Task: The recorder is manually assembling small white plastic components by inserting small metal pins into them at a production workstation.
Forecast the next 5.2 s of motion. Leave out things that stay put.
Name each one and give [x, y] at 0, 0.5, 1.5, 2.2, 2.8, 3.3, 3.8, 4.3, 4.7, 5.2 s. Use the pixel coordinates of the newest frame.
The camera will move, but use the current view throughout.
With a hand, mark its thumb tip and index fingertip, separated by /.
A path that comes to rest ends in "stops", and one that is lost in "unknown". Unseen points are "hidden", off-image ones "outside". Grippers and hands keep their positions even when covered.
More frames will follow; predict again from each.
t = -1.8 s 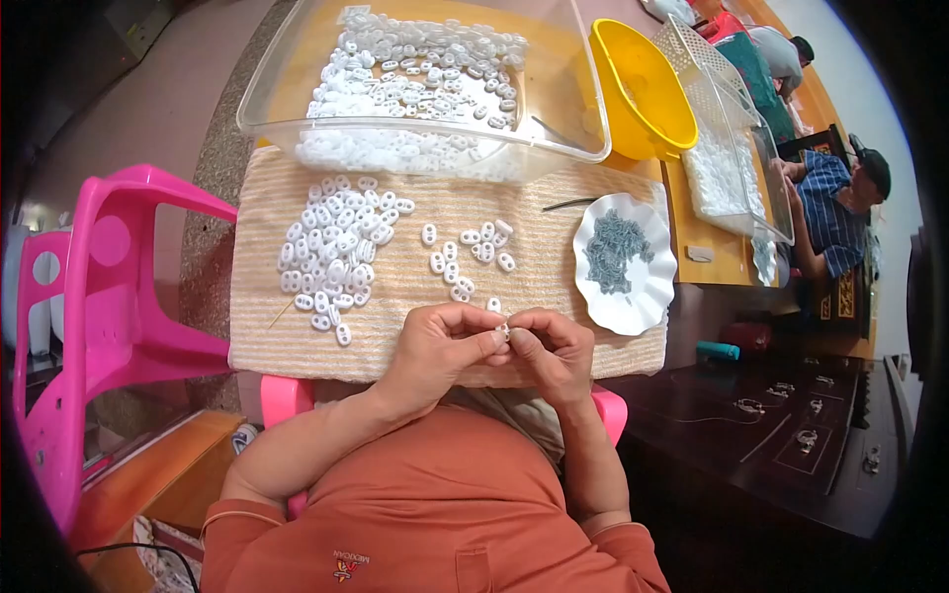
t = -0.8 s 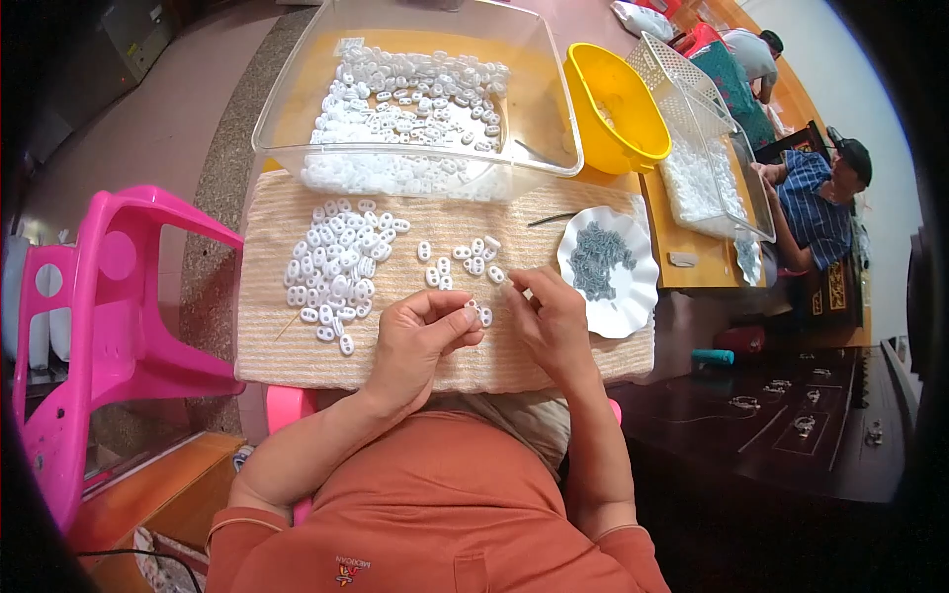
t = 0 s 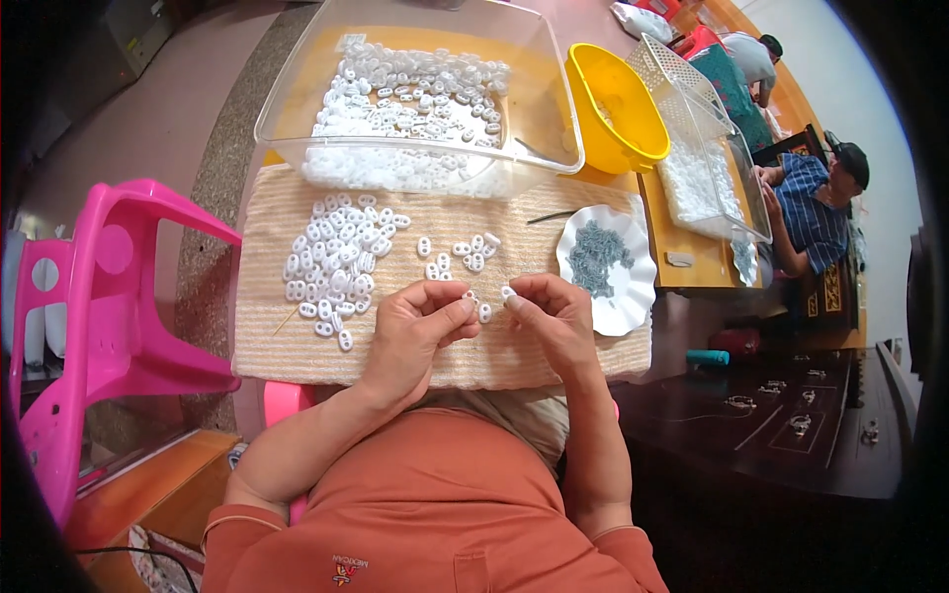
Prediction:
white plastic housing half: [472, 298] [474, 299] hidden hidden hidden [476, 303] [483, 312] stops
white oval two-hole cover: [507, 294] [506, 289] [505, 303] hidden hidden [505, 305] [505, 306] [504, 311] stops
right hand: [514, 298]/[511, 288] [522, 302]/[515, 290] [511, 308]/[512, 299] [519, 300]/[513, 289] [511, 314]/[496, 299] [506, 315]/[504, 292] [506, 321]/[503, 292] [508, 325]/[501, 300] stops

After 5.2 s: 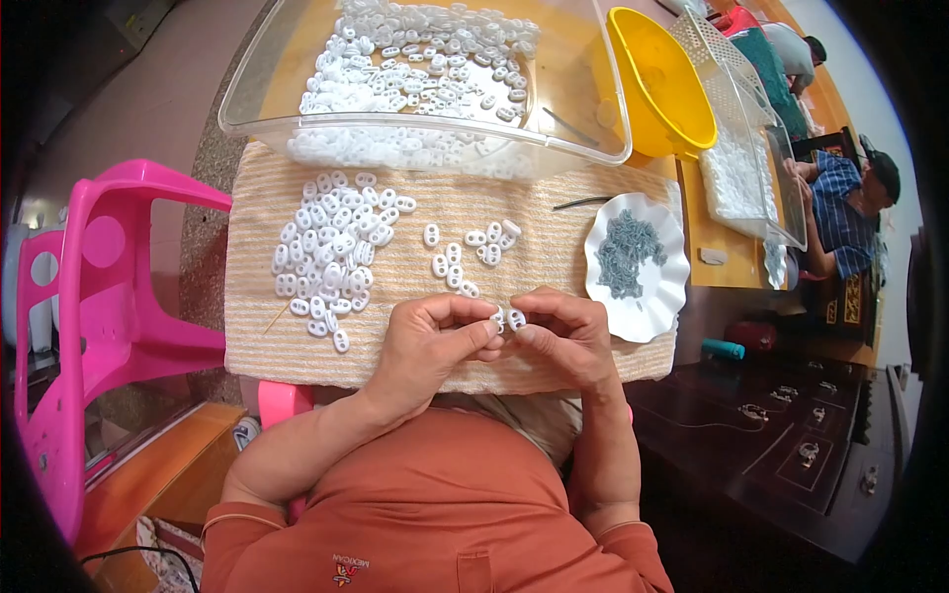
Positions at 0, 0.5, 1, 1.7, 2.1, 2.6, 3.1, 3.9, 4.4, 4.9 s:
white plastic housing half: [497, 317] [501, 319] [500, 320] [508, 331] [510, 333] [507, 329] [513, 330] [516, 346] [509, 328] [668, 223]
white oval two-hole cover: [516, 319] [513, 322] [510, 323] [514, 331] [515, 333] [511, 329] [518, 329] [519, 345] [509, 326] [668, 223]
left hand: [490, 324]/[496, 312] [492, 327]/[500, 315] [494, 328]/[501, 318] [497, 334]/[503, 321] [500, 336]/[505, 324] [494, 330]/[500, 320] [496, 332]/[503, 321] [500, 346]/[498, 340] [502, 335]/[504, 323] [504, 332]/[507, 329]
right hand: [522, 332]/[513, 305] [516, 337]/[511, 308] [514, 337]/[507, 307] [517, 344]/[509, 315] [519, 348]/[510, 318] [514, 341]/[506, 314] [520, 340]/[512, 312] [520, 361]/[515, 328] [515, 341]/[508, 314] [663, 240]/[670, 220]

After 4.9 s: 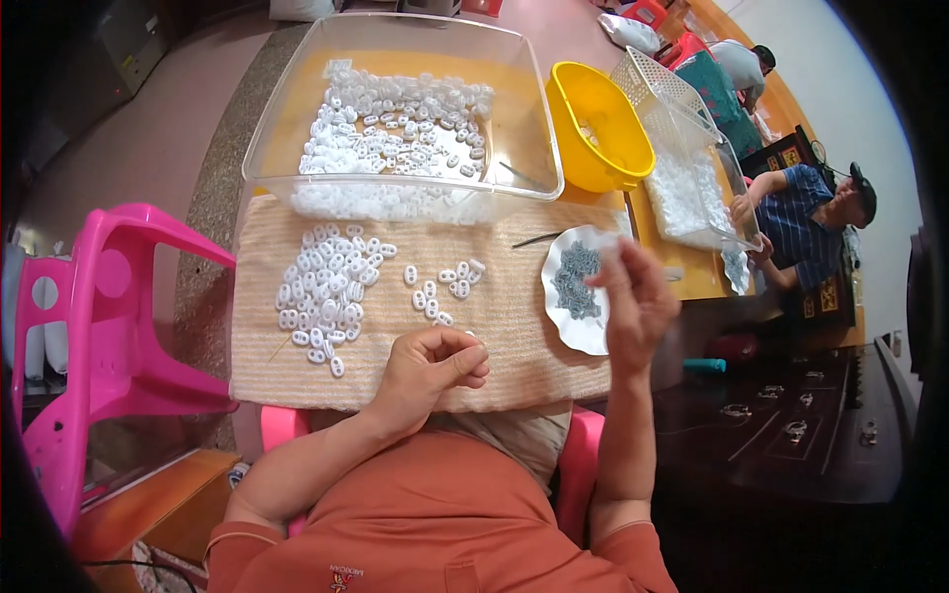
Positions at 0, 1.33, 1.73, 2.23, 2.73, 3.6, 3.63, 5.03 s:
white plastic housing half: [463, 289] [463, 289] [464, 295] [466, 303] [468, 311] [472, 347] [473, 349] [485, 365]
left hand: [477, 351]/[479, 349] [429, 308]/[430, 301] [431, 309]/[431, 302] [433, 310]/[434, 303] [451, 320]/[455, 309] [464, 345]/[467, 338] [465, 347]/[468, 340] [483, 370]/[485, 357]
right hand: [605, 257]/[610, 240] [483, 321]/[478, 303] [466, 298]/[464, 285] [477, 302]/[472, 292] [478, 312]/[473, 306] [483, 355]/[476, 343] [484, 356]/[477, 343] [607, 323]/[606, 315]

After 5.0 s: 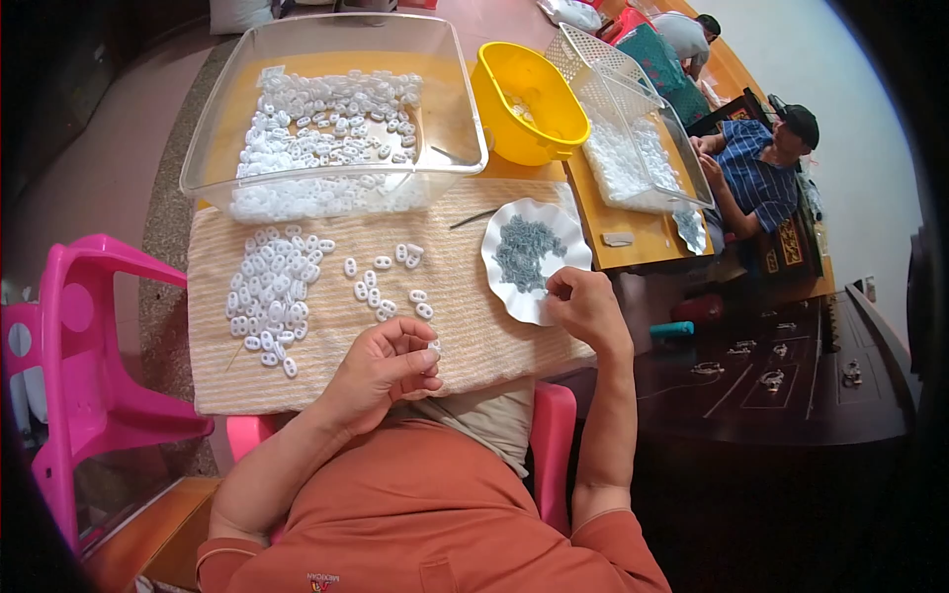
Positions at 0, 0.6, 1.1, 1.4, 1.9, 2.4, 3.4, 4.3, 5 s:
small gray metal pin: hidden [502, 331] [447, 337] [446, 345] [438, 344] [436, 340] hidden hidden hidden
left hand: [430, 353]/[432, 340] [439, 355]/[448, 348] [434, 344]/[444, 353] [439, 348]/[448, 358] [429, 346]/[438, 355] [430, 345]/[434, 351] [429, 337]/[430, 345] [433, 343]/[440, 348] [429, 339]/[439, 345]
right hand: [557, 294]/[556, 286] [505, 321]/[516, 311] [453, 344]/[468, 331] [455, 352]/[450, 334] [450, 351]/[445, 342] [447, 348]/[440, 342] [515, 297]/[513, 299] [448, 349]/[446, 340] [446, 349]/[446, 340]

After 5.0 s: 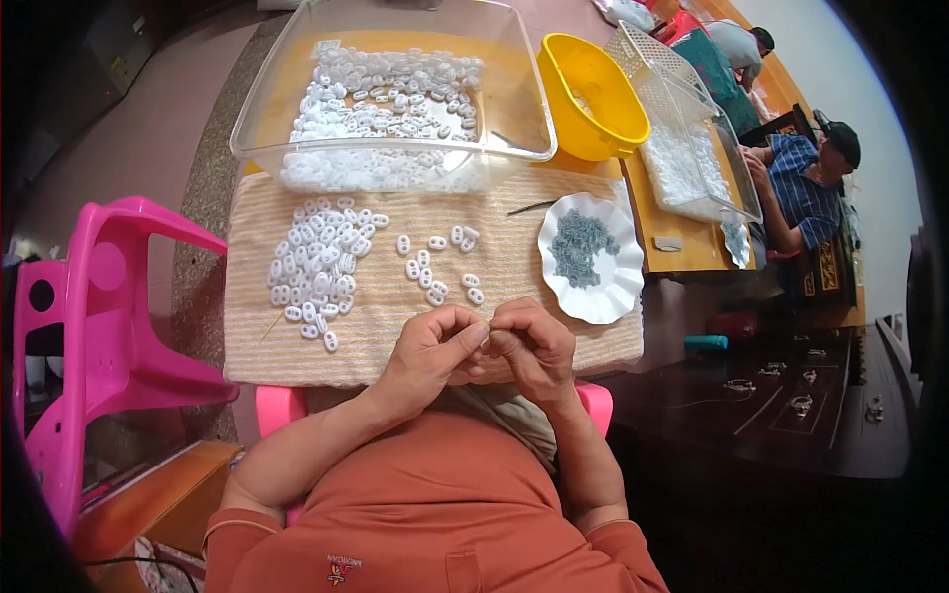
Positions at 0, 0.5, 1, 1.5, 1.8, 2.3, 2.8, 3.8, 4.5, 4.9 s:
white plastic housing half: [485, 339] [486, 324] [482, 324] [481, 326] [481, 332] [479, 328] [456, 301] [454, 298] [457, 301] [462, 305]
white oval two-hole cover: [474, 295] [474, 295] [474, 295] [474, 295] [474, 295] [474, 295] [474, 295] [468, 311] [472, 315] [478, 313]
left hand: [480, 325]/[488, 332] [480, 329]/[488, 312] [477, 330]/[482, 317] [476, 331]/[482, 321] [479, 337]/[481, 327] [475, 332]/[478, 324] [453, 306]/[453, 297] [451, 303]/[452, 291] [453, 306]/[454, 294] [457, 312]/[459, 298]
right hand: [494, 337]/[496, 327] [505, 325]/[502, 321] [498, 328]/[496, 324] [494, 331]/[492, 327] [494, 333]/[490, 334] [493, 331]/[486, 328] [492, 309]/[492, 295] [479, 316]/[471, 304] [482, 319]/[477, 305] [483, 319]/[480, 305]

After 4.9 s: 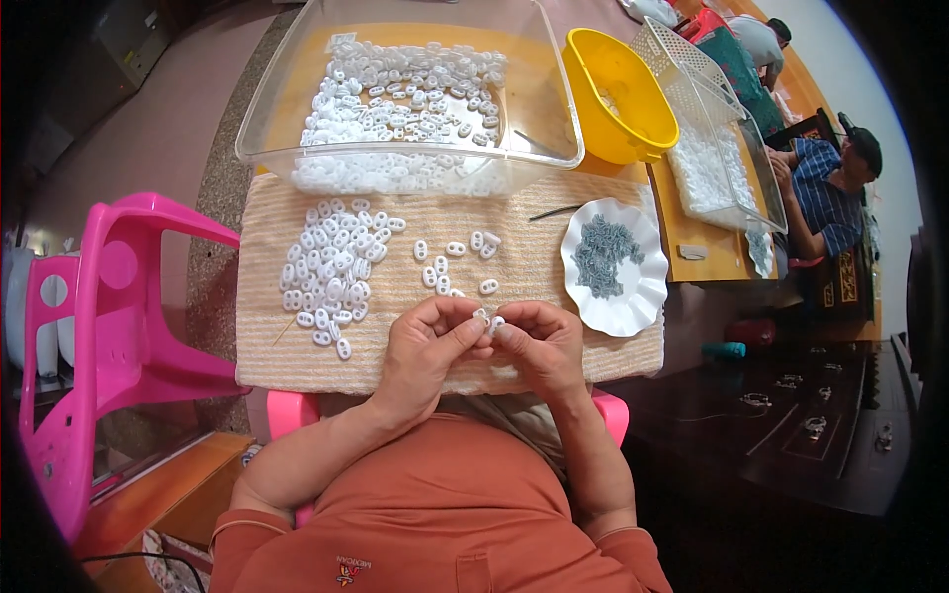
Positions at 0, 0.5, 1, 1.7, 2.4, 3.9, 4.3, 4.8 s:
white plastic housing half: [480, 316] [480, 314] [479, 315] [488, 322] [493, 327] [499, 339] stops
white oval two-hole cover: [497, 323] [495, 325] [506, 316] [502, 321] [500, 325] [504, 338] stops
left hand: [475, 322]/[477, 308] [474, 321]/[476, 306] [474, 321]/[478, 308] [480, 329]/[487, 314] [484, 334]/[491, 320] [493, 344]/[497, 333] [493, 350]/[484, 339] [498, 351]/[488, 345]
right hand: [501, 329]/[499, 313] [497, 336]/[494, 313] [509, 329]/[503, 302] [508, 334]/[501, 305] [509, 339]/[499, 312] [510, 351]/[501, 323] [509, 361]/[500, 332] [508, 359]/[497, 334]

